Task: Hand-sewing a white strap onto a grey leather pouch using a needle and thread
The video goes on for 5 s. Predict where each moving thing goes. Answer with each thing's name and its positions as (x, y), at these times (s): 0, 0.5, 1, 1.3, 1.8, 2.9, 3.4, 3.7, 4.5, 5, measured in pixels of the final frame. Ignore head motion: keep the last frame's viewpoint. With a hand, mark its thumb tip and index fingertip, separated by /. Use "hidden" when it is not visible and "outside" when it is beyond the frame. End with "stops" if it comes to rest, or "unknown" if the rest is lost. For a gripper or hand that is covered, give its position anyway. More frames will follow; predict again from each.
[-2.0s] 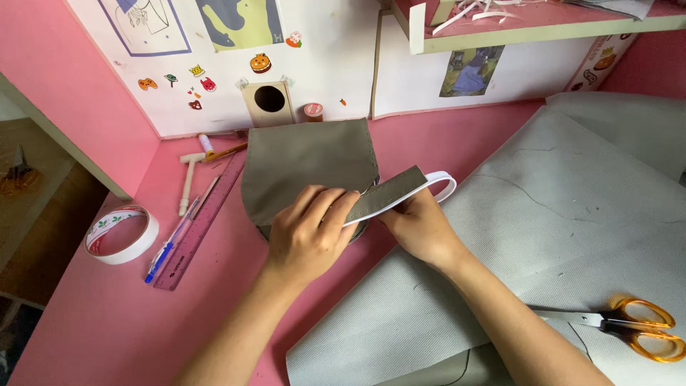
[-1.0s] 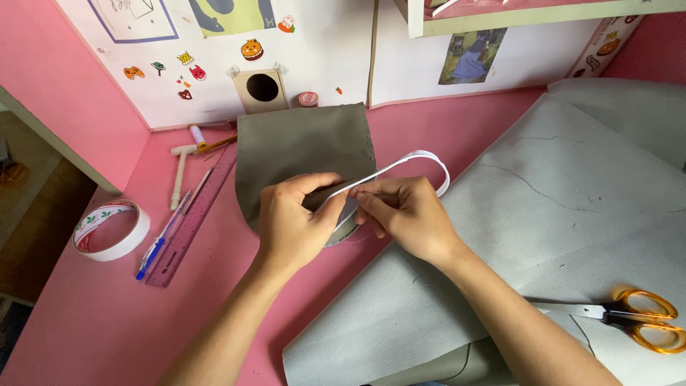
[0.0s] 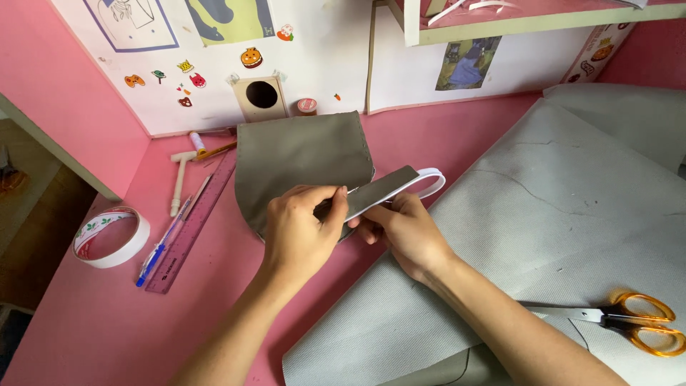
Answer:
grey leather pouch with white strap: (305, 172) (306, 172) (305, 172) (306, 172) (303, 173) (308, 173) (315, 177) (314, 178) (325, 178) (319, 178)
sewing needle with thread: (352, 191) (355, 188) (355, 188) (358, 187) (354, 178) (352, 192) (354, 192) (353, 194) (271, 150) (332, 175)
left hand: (339, 191)/(343, 195) (340, 189)/(343, 194) (340, 188)/(345, 195) (347, 191)/(350, 195) (338, 189)/(342, 188) (344, 194)/(352, 195) (351, 196)/(351, 190) (350, 189)/(353, 203) (268, 149)/(269, 164) (320, 173)/(341, 164)
right hand: (357, 206)/(345, 206) (361, 205)/(353, 208) (364, 207)/(356, 208) (360, 205)/(355, 205) (361, 207)/(349, 205) (366, 220)/(361, 191) (365, 182)/(368, 191) (361, 187)/(363, 197) (369, 183)/(371, 194) (365, 190)/(366, 181)

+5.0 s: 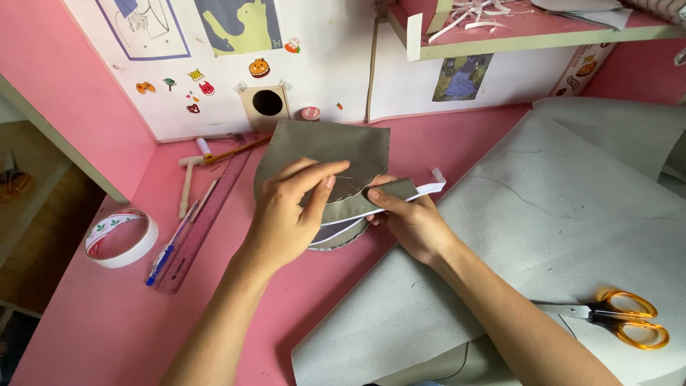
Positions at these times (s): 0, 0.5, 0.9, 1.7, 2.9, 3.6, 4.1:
sewing needle with thread: (341, 178) (345, 186) (353, 201) (342, 199) (338, 200) (344, 200) (351, 198)
left hand: (330, 176)/(350, 168) (338, 186)/(342, 181) (344, 204)/(345, 203) (338, 187)/(342, 188) (337, 185)/(341, 188) (343, 187)/(351, 188) (350, 187)/(361, 189)
right hand: (369, 194)/(369, 185) (355, 209)/(359, 198) (360, 195)/(362, 200) (357, 196)/(358, 202) (352, 208)/(354, 200) stops

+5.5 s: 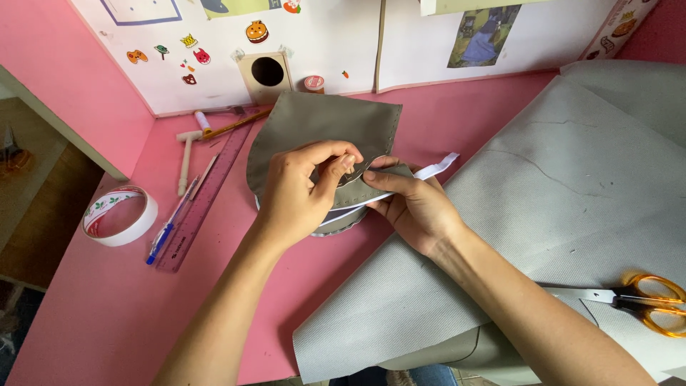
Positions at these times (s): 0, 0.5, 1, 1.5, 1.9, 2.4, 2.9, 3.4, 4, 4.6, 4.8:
sewing needle with thread: (350, 170) (349, 173) (348, 173) (354, 174) (357, 177) (361, 173) (347, 167) (348, 159) (348, 159) (360, 157) (363, 160)
left hand: (349, 156)/(358, 160) (347, 155)/(357, 159) (348, 155)/(358, 159) (353, 159)/(365, 164) (356, 164)/(368, 169) (358, 167)/(368, 171) (346, 156)/(354, 163) (358, 181)/(345, 132) (350, 170)/(353, 164) (351, 176)/(354, 174) (350, 178)/(358, 175)
right hand: (364, 174)/(371, 164) (365, 174)/(372, 166) (365, 174)/(372, 164) (364, 176)/(371, 168) (361, 173)/(369, 168) (367, 170)/(374, 165) (369, 172)/(375, 169) (387, 157)/(392, 150) (370, 180)/(365, 182) stops

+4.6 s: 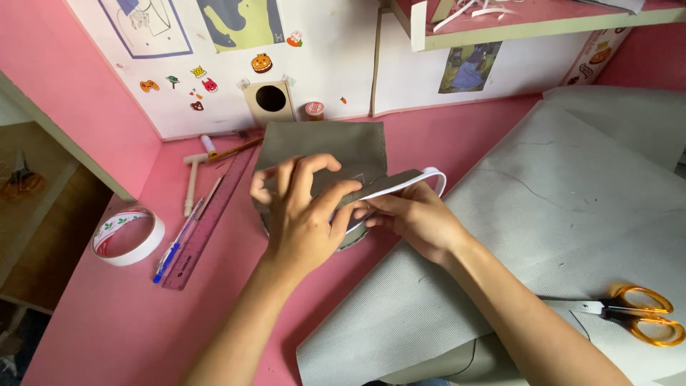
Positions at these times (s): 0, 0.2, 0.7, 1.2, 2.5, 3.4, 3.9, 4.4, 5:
grey leather pouch with white strap: (326, 179) (324, 178) (323, 177) (329, 185) (319, 183) (316, 182) (320, 190) (324, 189) (307, 181)
sewing needle with thread: (360, 180) (363, 182) (360, 187) (356, 191) hidden hidden (351, 193) (384, 171) (457, 126)
left hand: (351, 196)/(354, 194) (350, 198)/(357, 195) (339, 189)/(354, 189) (349, 189)/(350, 180) (341, 198)/(355, 193) (339, 199)/(355, 196) (338, 181)/(342, 179) (345, 188)/(349, 177) (312, 168)/(310, 162)
right hand: (365, 199)/(359, 197) (368, 200)/(363, 197) (367, 200)/(358, 204) (362, 193)/(352, 195) (374, 204)/(369, 215) (370, 205)/(362, 216) (366, 207)/(355, 207) (393, 169)/(396, 171) (458, 131)/(455, 136)

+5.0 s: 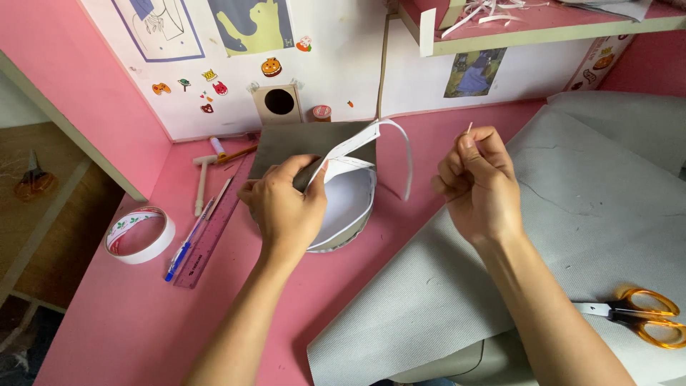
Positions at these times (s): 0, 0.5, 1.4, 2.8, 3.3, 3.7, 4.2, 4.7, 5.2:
grey leather pouch with white strap: (317, 182) (313, 180) (331, 190) (340, 185) (343, 183) stops
sewing needle with thread: (469, 129) (402, 193) (368, 187) hidden (375, 177) (377, 182) (373, 179) hidden hidden
left hand: (323, 170)/(320, 163) (321, 173)/(326, 162) (355, 177)/(364, 170) (365, 196)/(386, 191) (358, 190)/(375, 185) (359, 187)/(382, 192) (362, 191)/(371, 186) stops
right hand: (466, 134)/(464, 139) (402, 186)/(397, 189) (375, 188)/(365, 192) (387, 188)/(379, 194) (376, 180)/(373, 209) (382, 192)/(372, 203) (385, 193)/(373, 191) (384, 202)/(371, 207) (383, 203)/(371, 208)

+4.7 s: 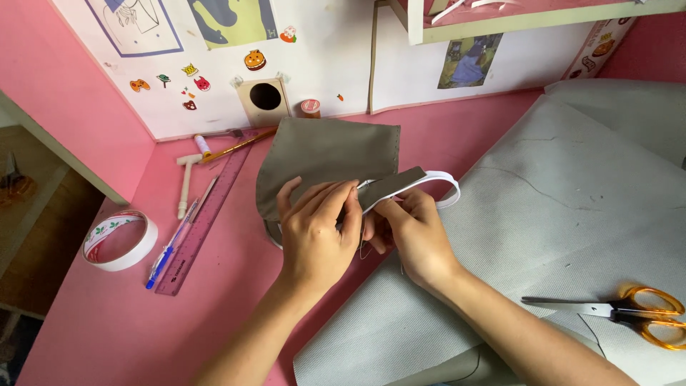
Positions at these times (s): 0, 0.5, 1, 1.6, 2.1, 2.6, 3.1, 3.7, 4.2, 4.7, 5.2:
sewing needle with thread: hidden hidden hidden hidden hidden hidden (364, 177) (347, 183) (338, 178) (278, 142) (253, 140)
left hand: (351, 193)/(359, 187) (352, 193)/(360, 184) (351, 193)/(359, 186) (347, 193)/(355, 188) (347, 195)/(356, 190) (356, 194)/(365, 189) (353, 189)/(362, 189) (352, 185)/(351, 182) (336, 180)/(342, 193) (272, 141)/(291, 159) (244, 142)/(254, 156)
right hand: (373, 202)/(359, 208) (372, 204)/(360, 209) (378, 203)/(376, 224) (378, 205)/(381, 223) (374, 205)/(373, 221) (372, 201)/(365, 216) (372, 197)/(360, 203) (359, 207)/(348, 205) (356, 213)/(353, 206) (351, 220)/(352, 217) (356, 224)/(359, 218)

